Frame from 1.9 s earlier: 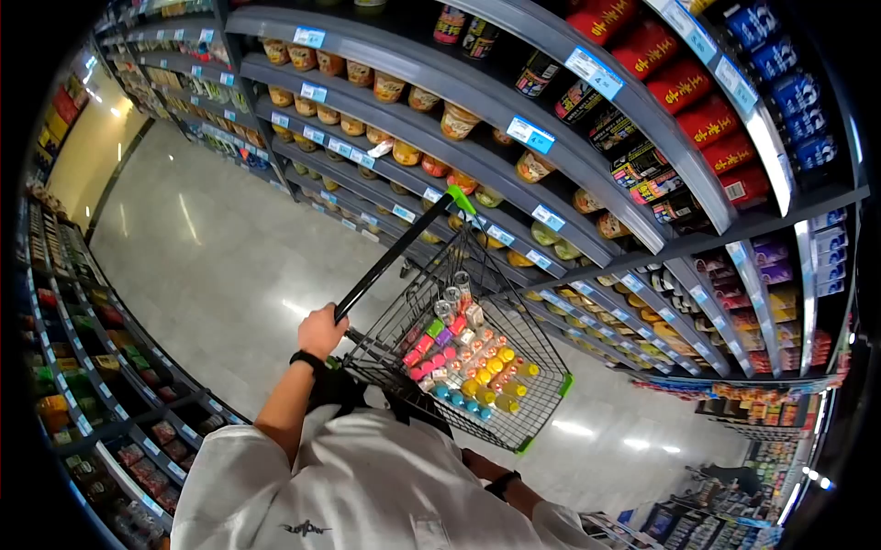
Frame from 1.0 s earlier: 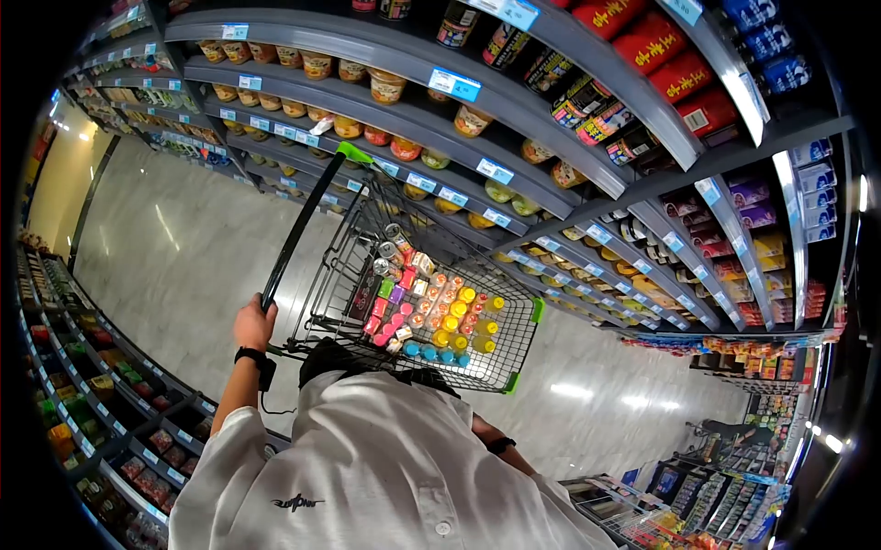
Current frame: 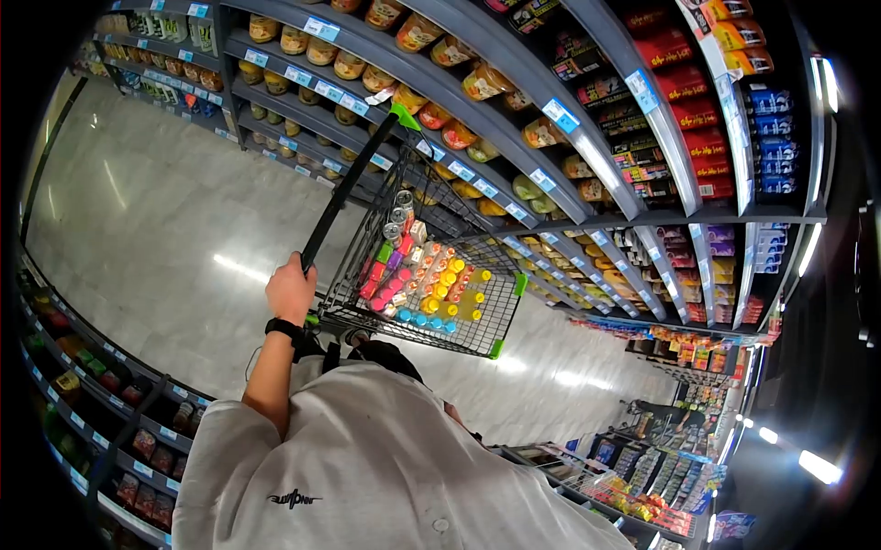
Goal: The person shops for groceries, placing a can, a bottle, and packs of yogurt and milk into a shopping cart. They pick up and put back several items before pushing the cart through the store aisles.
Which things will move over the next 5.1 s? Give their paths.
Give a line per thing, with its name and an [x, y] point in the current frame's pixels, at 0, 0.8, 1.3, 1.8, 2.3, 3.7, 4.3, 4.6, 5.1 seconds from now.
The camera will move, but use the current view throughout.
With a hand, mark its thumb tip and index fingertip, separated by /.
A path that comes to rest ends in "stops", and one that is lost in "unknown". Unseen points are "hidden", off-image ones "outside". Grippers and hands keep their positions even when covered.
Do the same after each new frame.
wire shopping cart with green corners: [417, 268] [419, 272] [422, 266] [417, 264] [417, 261] [440, 277] stops
colorful can with silver top: [392, 234] [392, 234] [392, 234] [392, 234] [414, 260] [612, 131] stops
colorful can with silver top: [399, 217] [399, 217] [399, 217] [399, 217] [399, 217] [399, 217] [399, 217] [399, 217] [421, 239]
left hand: [310, 263]/[299, 262] [309, 261]/[294, 257] [306, 261]/[292, 258] [304, 263]/[292, 263] [306, 262]/[292, 260] [629, 157]/[637, 136] [620, 154]/[625, 132] [437, 224]/[438, 217] [407, 275]/[398, 261]
right hand: [434, 408]/[436, 401] [466, 391]/[468, 394] [460, 388]/[458, 387] [405, 251]/[404, 231] [406, 269]/[414, 251] [627, 176]/[650, 157] [517, 225]/[514, 217] [432, 240]/[433, 224] [421, 242]/[426, 226]

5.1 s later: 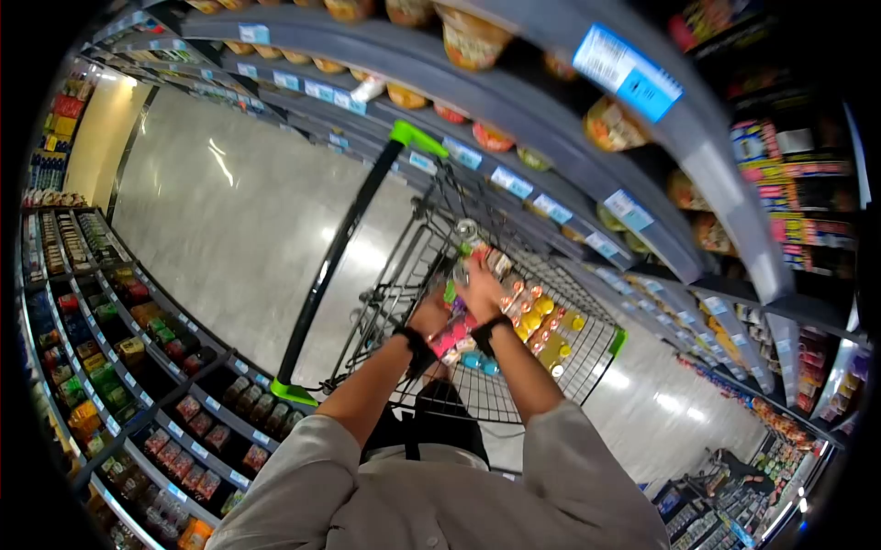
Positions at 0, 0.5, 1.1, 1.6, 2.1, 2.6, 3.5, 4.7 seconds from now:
colorful can with silver top: [463, 274] [510, 254] [707, 56] [679, 33] stops
colorful can with silver top: [468, 232] [468, 232] [468, 232] [468, 232] [470, 233] [476, 279] outside hidden
left hand: [450, 311]/[445, 290] [490, 325]/[486, 235] [780, 124]/[782, 44] [734, 99]/[743, 21] [452, 277]/[461, 272] [460, 284]/[454, 265] unknown
right hand: [458, 278]/[468, 258] [457, 394]/[589, 314] [738, 155]/[786, 99] [616, 256]/[603, 238] [468, 253]/[470, 213] [471, 297]/[479, 267] unknown

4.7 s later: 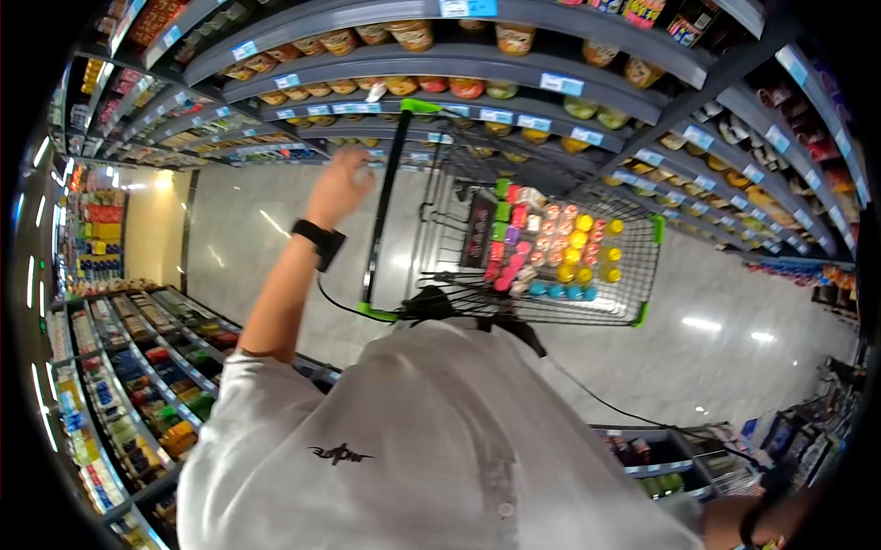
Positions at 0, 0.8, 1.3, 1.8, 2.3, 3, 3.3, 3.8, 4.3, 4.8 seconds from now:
wire shopping cart with green corners: [537, 245] [532, 241] [515, 242] [481, 252] [454, 250] [380, 236] [345, 229] [342, 219] [338, 211] [330, 208]
yellow-capped lemon drink bottle: [608, 274] [608, 274] [608, 274] [608, 274] [608, 274] [608, 274] [608, 274] [608, 274] [608, 274] [422, 265]
left hand: [369, 171]/[366, 148] [378, 269]/[377, 269] [352, 250]/[346, 249] [313, 258]/[307, 267] [295, 292]/[292, 300] [237, 263]/[237, 272] [222, 248]/[217, 246] [320, 285]/[323, 279] [319, 272]/[318, 272] [342, 253]/[341, 258]

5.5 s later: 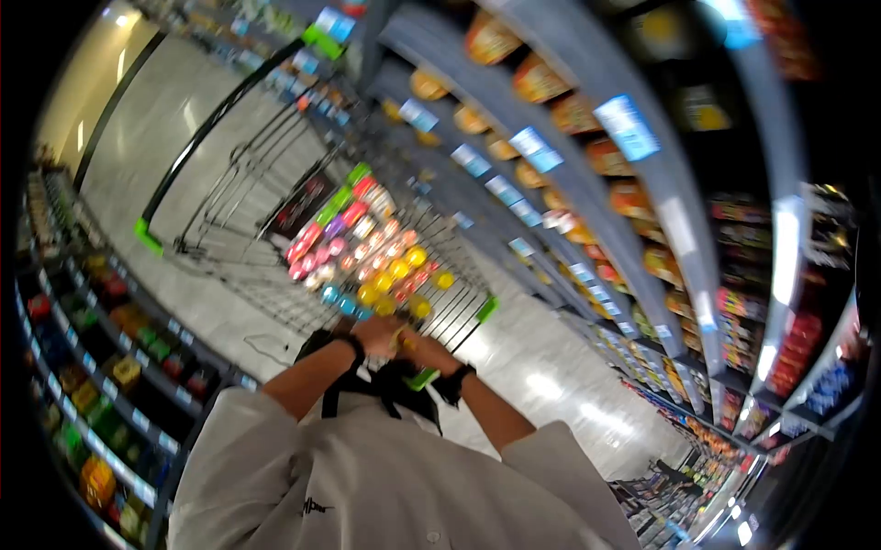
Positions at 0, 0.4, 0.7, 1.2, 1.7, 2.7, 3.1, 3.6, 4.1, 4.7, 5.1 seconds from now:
yellow-capped lemon drink bottle: [403, 338] [500, 330] [687, 216] [713, 157] [708, 145] stops
yellow-capped lemon drink bottle: [384, 305] [384, 305] [384, 305] [384, 305] [384, 305] [384, 305] [392, 297] [424, 320] [685, 134] [687, 62] [688, 60]
left hand: [397, 350]/[406, 323] [480, 334]/[514, 282] [681, 213]/[755, 211] [711, 189]/[734, 137] [714, 181]/[722, 128] [400, 284]/[401, 275] [387, 316]/[388, 310] [405, 335]/[422, 295] [681, 159]/[655, 96] [698, 88]/[645, 35] [679, 90]/[645, 34]
right hand: [400, 348]/[401, 338] [517, 382]/[535, 342] [667, 272]/[744, 226] [709, 203]/[753, 186] [701, 194]/[741, 174] [407, 312]/[411, 294] [389, 309]/[387, 295] [420, 332]/[425, 311] [698, 208]/[728, 166] [655, 149]/[689, 109] [565, 248]/[563, 235]

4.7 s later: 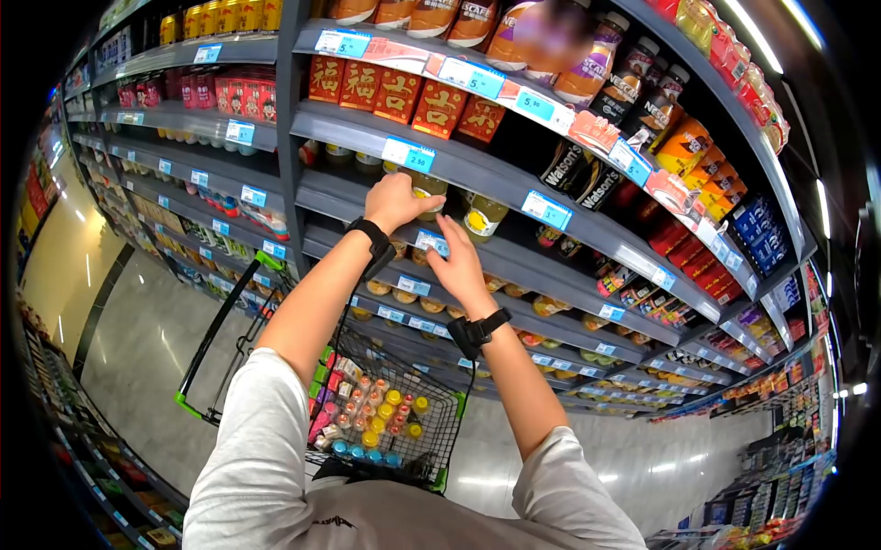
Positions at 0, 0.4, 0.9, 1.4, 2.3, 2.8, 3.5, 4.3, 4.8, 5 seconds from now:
yellow-capped lemon drink bottle: [413, 429] [413, 429] [414, 429] [417, 437] [351, 206] [378, 180] [394, 177] [393, 181] stops
yellow-capped lemon drink bottle: [418, 404] [418, 404] [418, 404] [418, 404] [418, 404] [418, 404] [418, 404] [421, 399] [425, 413] [399, 386]
left hand: [439, 199]/[409, 192] [437, 207]/[410, 192] [397, 423]/[396, 416] [414, 446]/[406, 428] [354, 197]/[348, 196] [385, 168]/[368, 157] [401, 192]/[379, 171] [420, 415]/[412, 402] [430, 423]/[417, 399] [415, 396]/[396, 371]
right hand: [431, 247]/[440, 214] [440, 326]/[437, 321] [417, 430]/[417, 419] [410, 434]/[412, 425] [366, 246]/[367, 210] [388, 237]/[391, 202] [461, 435]/[457, 431] [416, 400]/[418, 391] [420, 414]/[421, 402] [400, 384]/[398, 367]

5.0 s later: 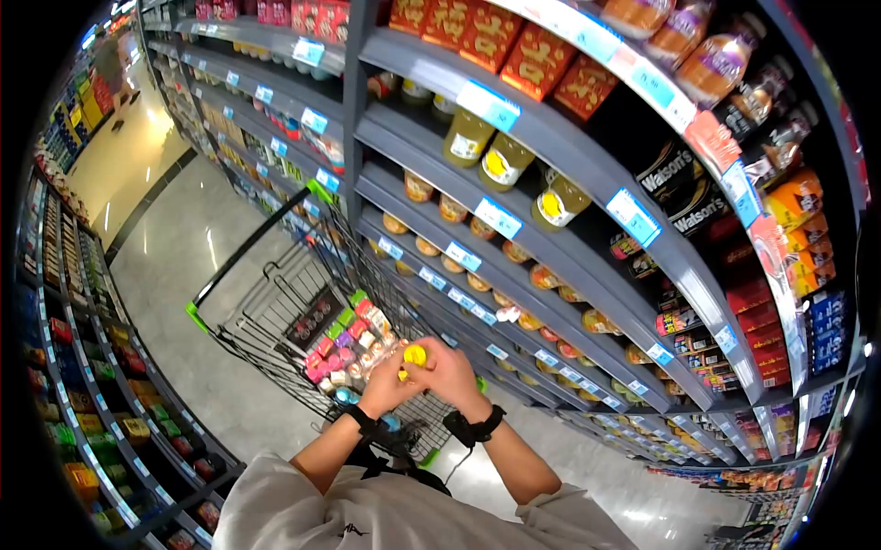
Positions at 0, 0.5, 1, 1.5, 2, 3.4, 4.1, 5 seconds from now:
wire shopping cart with green corners: [347, 344] [347, 344] [347, 344] [347, 344] [347, 344] [338, 363] [281, 337] [240, 291]
yellow-capped lemon drink bottle: [412, 360] [366, 201] [347, 212] [400, 112] [426, 116] stops
left hand: [425, 377]/[414, 343] [376, 191]/[366, 186] [356, 200]/[354, 192] [419, 97]/[413, 87] [441, 110]/[431, 93] [206, 306]/[202, 306] [172, 262]/[169, 264] [166, 199]/[161, 198]
right hand: [412, 360]/[417, 340] [359, 235]/[384, 203] [363, 236]/[375, 211] [379, 166]/[416, 132] [396, 202]/[411, 174] [354, 460]/[366, 450] [340, 477]/[342, 475] [296, 426]/[302, 424]

